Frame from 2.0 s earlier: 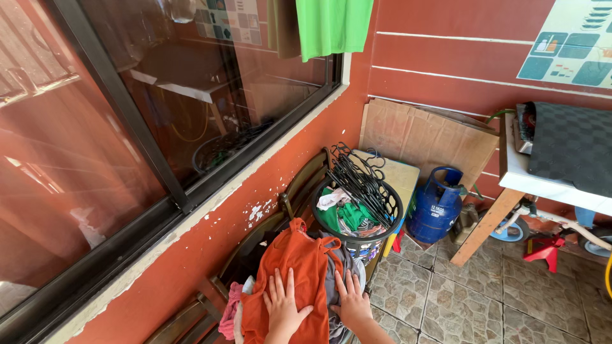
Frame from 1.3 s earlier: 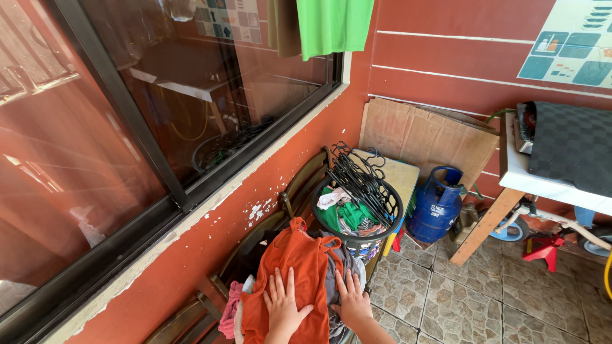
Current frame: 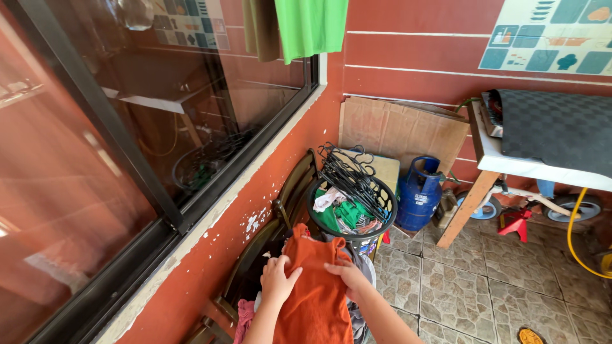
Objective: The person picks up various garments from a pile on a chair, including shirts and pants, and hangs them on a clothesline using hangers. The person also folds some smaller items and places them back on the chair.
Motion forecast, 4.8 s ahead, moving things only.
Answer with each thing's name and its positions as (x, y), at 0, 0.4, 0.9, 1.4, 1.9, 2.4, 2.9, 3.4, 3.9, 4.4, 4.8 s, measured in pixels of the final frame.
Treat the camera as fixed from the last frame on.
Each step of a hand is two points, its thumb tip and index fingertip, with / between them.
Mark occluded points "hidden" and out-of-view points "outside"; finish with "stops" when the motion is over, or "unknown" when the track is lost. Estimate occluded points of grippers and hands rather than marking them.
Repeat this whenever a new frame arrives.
orange tank top: (314, 287) (335, 278) (371, 229) (346, 214) (347, 220) stops
white garment with black trim: hidden hidden (296, 279) (298, 283) (300, 288) (302, 292) (288, 319) (291, 282) (383, 290) (517, 237) outside
left hand: (299, 271)/(288, 262) (308, 238)/(311, 232) (354, 193)/(353, 184) (315, 210)/(308, 210) (322, 216)/(316, 208) (299, 259)/(299, 249) (278, 280)/(275, 275) (266, 245)/(280, 237) (355, 228)/(371, 211) (452, 181)/(457, 181) (538, 183)/(536, 175)
right hand: (327, 265)/(327, 259) (357, 227)/(347, 226) (365, 239)/(377, 200) (377, 234)/(372, 217) (368, 253)/(364, 225) (321, 291)/(313, 277) (306, 289)/(305, 281) (317, 286)/(321, 244) (385, 278)/(381, 235) (579, 248)/(573, 240) outside

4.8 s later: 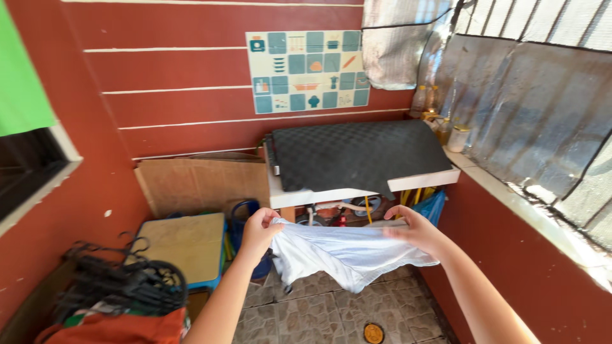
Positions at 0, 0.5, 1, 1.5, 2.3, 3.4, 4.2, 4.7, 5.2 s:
white garment with black trim: (344, 254) (370, 219) (435, 96) (462, 91) outside outside outside outside outside
left hand: (283, 227)/(279, 219) (333, 199)/(345, 199) (387, 113)/(391, 99) (436, 92)/(429, 93) outside outside outside outside outside
right hand: (385, 233)/(385, 220) (447, 198)/(443, 199) (472, 128)/(471, 118) (497, 86)/(526, 61) outside outside outside outside outside

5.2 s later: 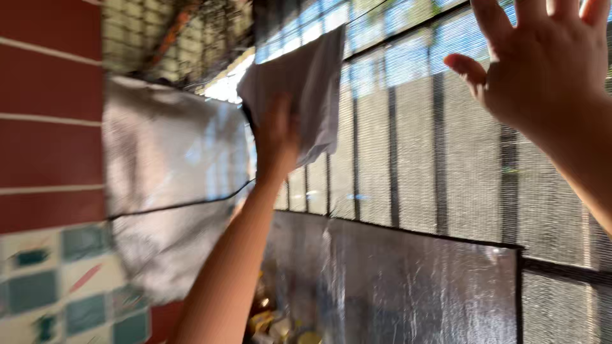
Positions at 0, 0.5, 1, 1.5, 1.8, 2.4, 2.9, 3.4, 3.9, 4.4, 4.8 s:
white garment with black trim: (301, 96) (315, 150) stops
left hand: (293, 120)/(286, 97) (329, 276)/(311, 226) outside unknown
right hand: (448, 56)/outside (395, 209)/(410, 118) outside unknown

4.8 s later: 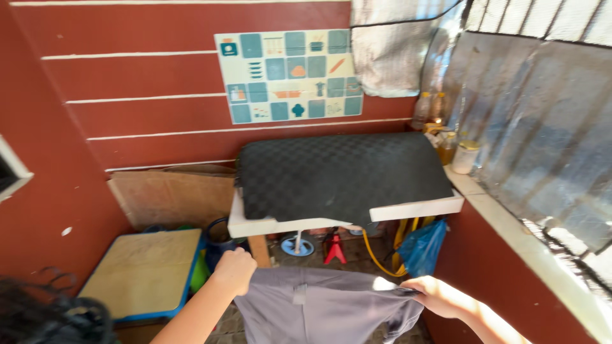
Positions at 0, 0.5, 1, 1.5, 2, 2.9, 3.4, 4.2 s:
dark gray shorts: (320, 308) (376, 272) (396, 249) (396, 239) (406, 203) (420, 183) (447, 180) outside
left hand: (242, 280)/(248, 271) (312, 233)/(318, 216) (366, 199)/(377, 179) (313, 197)/(310, 174) (339, 150)/(338, 154) (443, 176)/(452, 167) (434, 171)/(432, 172) outside
right hand: (411, 300)/(400, 288) (442, 321)/(438, 315) (412, 324)/(414, 319) (499, 263)/(498, 253) (520, 248)/(532, 237) (448, 226)/(445, 193) (516, 201)/(520, 205) outside

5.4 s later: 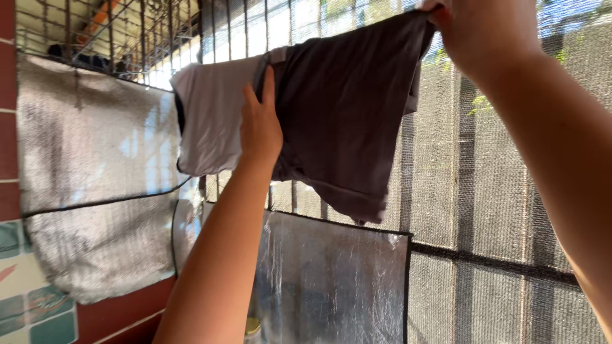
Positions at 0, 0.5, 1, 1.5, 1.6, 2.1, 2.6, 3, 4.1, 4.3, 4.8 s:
dark gray shorts: (344, 119) (333, 123) (342, 175) stops
left hand: (263, 120)/(266, 68) (228, 174)/(242, 129) (65, 342)/(112, 292) unknown

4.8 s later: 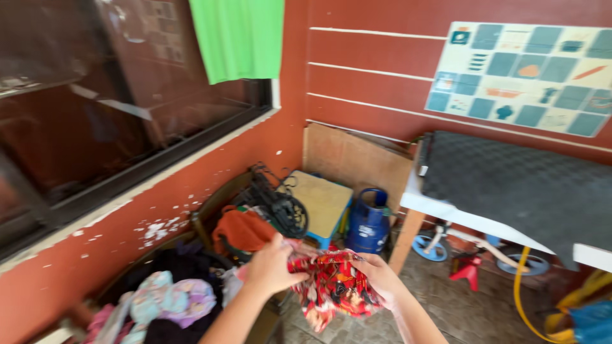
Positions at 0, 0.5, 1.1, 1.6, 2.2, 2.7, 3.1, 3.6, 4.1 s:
red patterned shorts: (335, 285) (385, 293) (466, 298) (525, 286) (609, 283) (602, 255) outside outside hidden
left hand: (299, 270)/(293, 248) (367, 271)/(371, 265) (371, 269)/(361, 266) (445, 237)/(443, 234) (583, 248)/(576, 242) outside outside outside unknown
right hand: (355, 261)/(348, 260) (427, 313)/(430, 313) (489, 279)/(480, 269) (566, 283)/(564, 276) outside outside outside outside unknown

